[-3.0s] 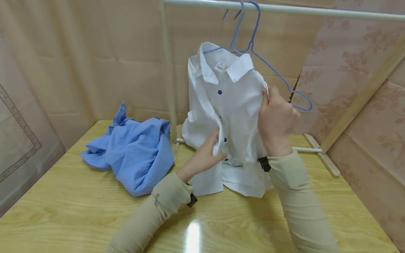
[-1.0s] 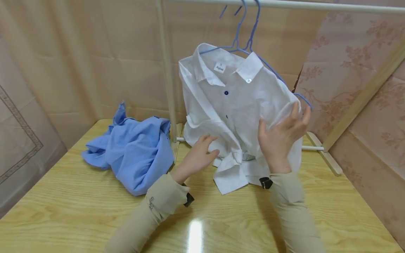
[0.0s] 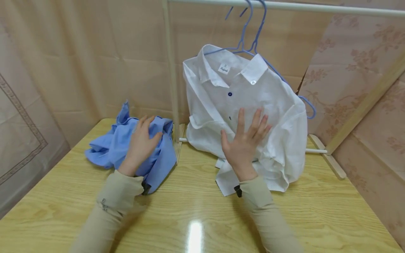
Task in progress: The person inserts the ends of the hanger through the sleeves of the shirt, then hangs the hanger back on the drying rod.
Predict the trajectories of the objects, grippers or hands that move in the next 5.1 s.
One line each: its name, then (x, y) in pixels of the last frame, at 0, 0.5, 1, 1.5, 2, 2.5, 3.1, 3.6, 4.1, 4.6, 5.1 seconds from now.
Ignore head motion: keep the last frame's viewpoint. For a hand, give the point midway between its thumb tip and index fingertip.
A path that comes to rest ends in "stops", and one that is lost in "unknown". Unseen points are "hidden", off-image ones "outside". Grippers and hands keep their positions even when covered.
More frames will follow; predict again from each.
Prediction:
light blue shirt: (130, 146) (130, 146) (130, 146) (138, 150) (138, 151) (139, 152) (147, 152) (146, 153) (156, 153) (182, 157) (195, 163)
left hand: (159, 125) (137, 121) (132, 125) (131, 130) (132, 133) (142, 135) (153, 134) (162, 134) (172, 136) (182, 141) (190, 149)
right hand: (233, 120) (202, 126) (180, 134) (161, 146) (162, 146) (167, 142) (171, 136) (176, 136) (187, 133) (201, 135) (207, 153)

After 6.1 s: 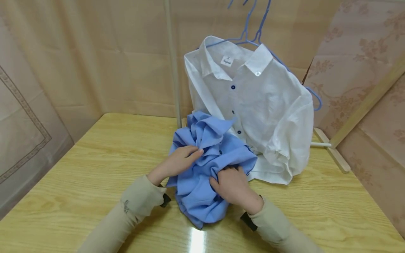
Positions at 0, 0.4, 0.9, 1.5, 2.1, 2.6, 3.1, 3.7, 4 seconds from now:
light blue shirt: (206, 167) (204, 168) (204, 169) (204, 169) (200, 168) (199, 169) (205, 172) (206, 175) (206, 177)
left hand: (199, 156) (194, 150) (198, 157) (195, 155) (181, 137) (178, 129) (195, 148) (199, 153) (194, 152)
right hand: (217, 182) (222, 172) (219, 128) (219, 135) (222, 134) (219, 145) (227, 134) (224, 136) (231, 130)

